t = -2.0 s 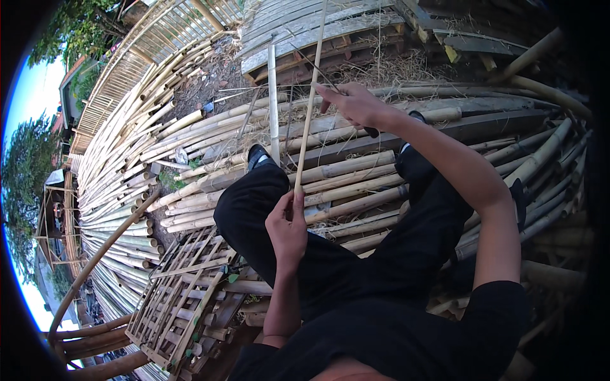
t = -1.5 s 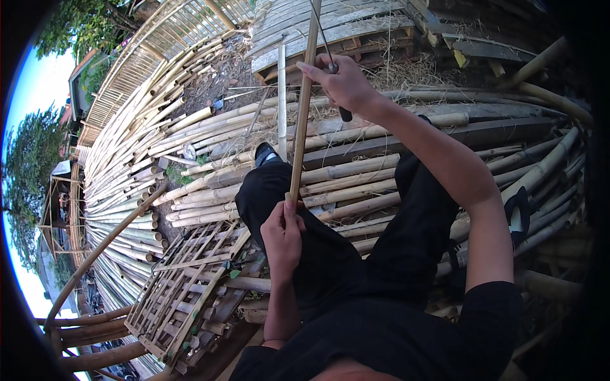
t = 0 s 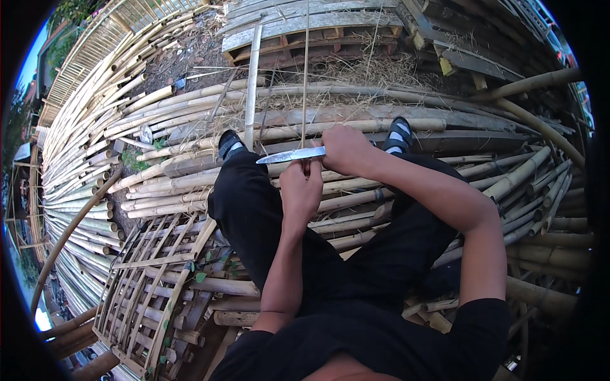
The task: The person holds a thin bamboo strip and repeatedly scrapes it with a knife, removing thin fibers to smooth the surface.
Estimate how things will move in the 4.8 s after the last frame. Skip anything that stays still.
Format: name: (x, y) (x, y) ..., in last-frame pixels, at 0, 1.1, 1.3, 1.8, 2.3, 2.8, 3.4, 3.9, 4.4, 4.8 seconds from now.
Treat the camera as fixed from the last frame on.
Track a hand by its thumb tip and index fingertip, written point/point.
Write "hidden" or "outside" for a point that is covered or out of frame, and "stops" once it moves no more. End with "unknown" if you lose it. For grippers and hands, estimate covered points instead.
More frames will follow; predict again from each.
thin bamboo strip: (305, 86) (304, 95) (302, 96) (300, 95) (300, 97) (292, 93) (284, 98) (292, 116) (303, 101) (309, 107)
knife with black handle: (305, 153) (309, 161) (310, 163) (308, 157) (373, 56) (351, 31) (297, 151) (314, 107) (315, 129) (332, 93)
left hand: (315, 156)/(310, 167) (308, 164)/(310, 170) (309, 165)/(312, 172) (305, 163)/(307, 170) (310, 166)/(314, 178) (302, 162)/(312, 171) (295, 162)/(301, 173) (299, 171)/(301, 182) (302, 174)/(303, 184) (305, 176)/(306, 187)
right hand: (316, 148)/(333, 150) (331, 163)/(336, 158) (330, 163)/(335, 159) (325, 153)/(330, 150) (376, 75)/(382, 77) (354, 53)/(367, 55) (314, 158)/(328, 150) (329, 108)/(343, 109) (329, 120)/(339, 116) (344, 105)/(352, 106)

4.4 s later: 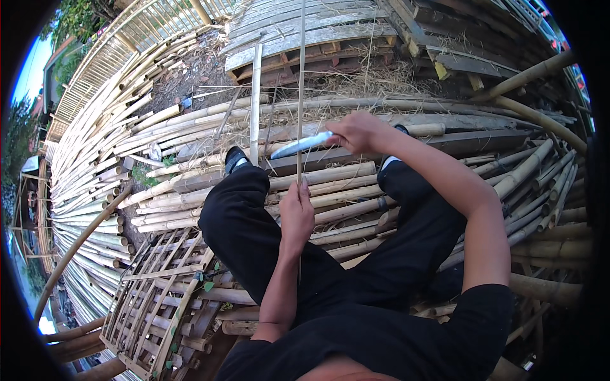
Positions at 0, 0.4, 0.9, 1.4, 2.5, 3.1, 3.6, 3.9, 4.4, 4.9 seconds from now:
thin bamboo strip: (300, 114) (307, 120) (318, 109) (292, 108) (287, 129) (316, 141) (311, 155) (317, 150) (312, 152) (321, 151)
knife with black handle: (314, 141) (328, 106) (341, 75) (303, 124) (312, 111) (360, 66) (333, 113) (358, 80) (337, 109) (361, 83)
left hand: (303, 183)/(305, 193) (306, 186)/(308, 196) (307, 196)/(305, 204) (276, 206)/(275, 213) (279, 232)/(279, 241) (282, 261)/(278, 269) (279, 270)/(277, 278) (279, 266)/(276, 274) stops
right hand: (326, 132)/(337, 127) (339, 116)/(349, 117) (354, 84)/(363, 90) (321, 130)/(335, 127) (328, 117)/(340, 116) (366, 77)/(375, 85) (345, 117)/(355, 118) (364, 87)/(371, 98) (350, 115)/(361, 117) (368, 90)/(372, 109)

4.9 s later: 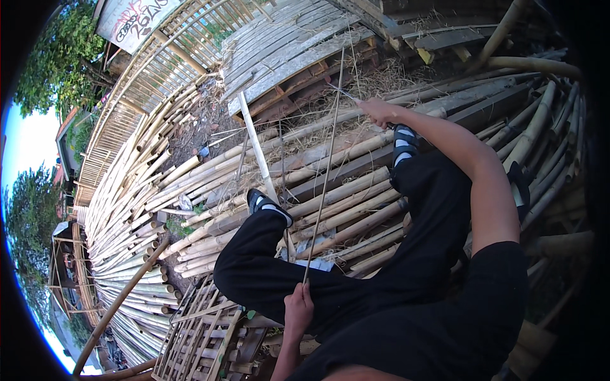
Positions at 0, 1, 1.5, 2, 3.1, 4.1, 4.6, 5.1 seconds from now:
thin bamboo strip: (328, 171) (283, 189) (310, 191) (275, 145) (299, 100) (275, 120) (277, 122) (283, 121)
knife with black handle: (350, 96) (401, 82) (371, 93) (323, 81) (301, 68) (305, 67) (301, 67) (299, 73)
left hand: (308, 285)/(308, 292) (294, 274)/(300, 289) (311, 265)/(315, 279) (291, 216)/(302, 229) (304, 159)/(311, 163) (270, 156)/(269, 160) (273, 159)/(272, 160) (276, 161)/(274, 163)
right hand: (359, 101)/(368, 118) (401, 84)/(414, 89) (378, 98)/(390, 95) (323, 99)/(337, 111) (308, 85)/(313, 97) (316, 82)/(338, 104) (313, 83)/(336, 107) (314, 82)/(331, 102)

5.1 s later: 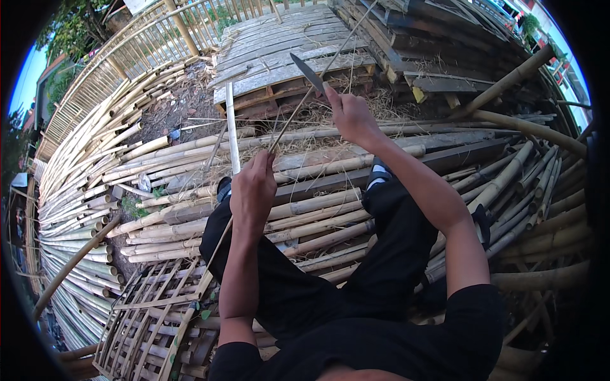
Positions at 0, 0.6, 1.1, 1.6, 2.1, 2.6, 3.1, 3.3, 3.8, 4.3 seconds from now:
thin bamboo strip: (290, 121) (293, 125) (291, 127) (296, 124) (291, 125) (296, 128) (286, 133) (278, 130) (273, 124) (282, 137)
knife with black handle: (315, 80) (308, 96) (298, 109) (306, 103) (299, 105) (298, 99) (296, 90) (324, 91) (324, 94) (292, 120)
left hand: (272, 159)/(269, 161) (275, 161)/(272, 161) (272, 163)/(270, 163) (279, 163)/(276, 162) (278, 158)/(276, 159) (286, 156)/(284, 160) (273, 162)/(272, 169) (267, 160)/(266, 165) (252, 162)/(248, 165) (210, 184)/(202, 179)
right hand: (328, 93)/(335, 116) (321, 109)/(333, 131) (311, 121)/(327, 138) (303, 120)/(328, 127) (297, 115)/(324, 125) (308, 110)/(321, 112) (307, 107)/(317, 124) (326, 105)/(339, 115) (321, 112)/(329, 112) (304, 133)/(304, 119)

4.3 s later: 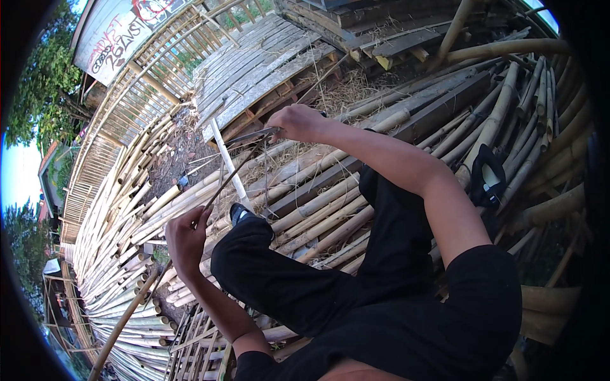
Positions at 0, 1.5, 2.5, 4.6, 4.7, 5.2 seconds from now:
thin bamboo strip: (253, 152) (233, 124) (263, 142) (282, 141) (282, 141) (267, 139)
knife with black handle: (259, 134) (240, 131) (277, 161) (277, 125) (277, 126) (281, 148)
left hand: (205, 211)/(200, 210) (233, 169)/(235, 171) (281, 178)/(281, 173) (290, 180)/(303, 181) (290, 179)/(302, 180) (277, 176)/(287, 178)
right hand: (274, 141)/(270, 129) (254, 139)/(247, 126) (287, 165)/(298, 157) (277, 145)/(286, 157) (277, 146)/(286, 158) (291, 157)/(306, 153)

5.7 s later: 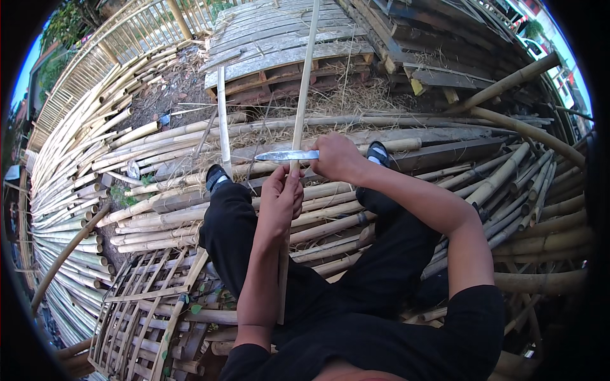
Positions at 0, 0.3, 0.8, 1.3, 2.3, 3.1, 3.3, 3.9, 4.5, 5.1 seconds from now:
thin bamboo strip: (300, 119) (320, 135) (302, 123) (328, 133) (283, 142) (291, 156) (251, 172) (287, 164) (291, 121) (285, 125)
knife with black handle: (299, 155) (339, 83) (304, 162) (365, 87) (303, 122) (361, 58) (358, 80) (314, 94) (302, 136) (285, 167)
left hand: (297, 170)/(303, 174) (313, 182)/(317, 190) (298, 175)/(304, 181) (312, 187)/(317, 194) (277, 191)/(286, 197) (272, 223)/(278, 233) (254, 229)/(262, 236) (274, 214)/(284, 219) (282, 172)/(292, 179) (278, 171)/(289, 181)
right hand: (313, 159)/(319, 158) (348, 106)/(352, 107) (320, 164)/(328, 161) (370, 99)/(377, 101) (299, 130)/(310, 143) (360, 76)/(363, 82) (344, 84)/(352, 99) (294, 114)/(296, 127) (309, 147)/(320, 151) (303, 163)/(305, 162)

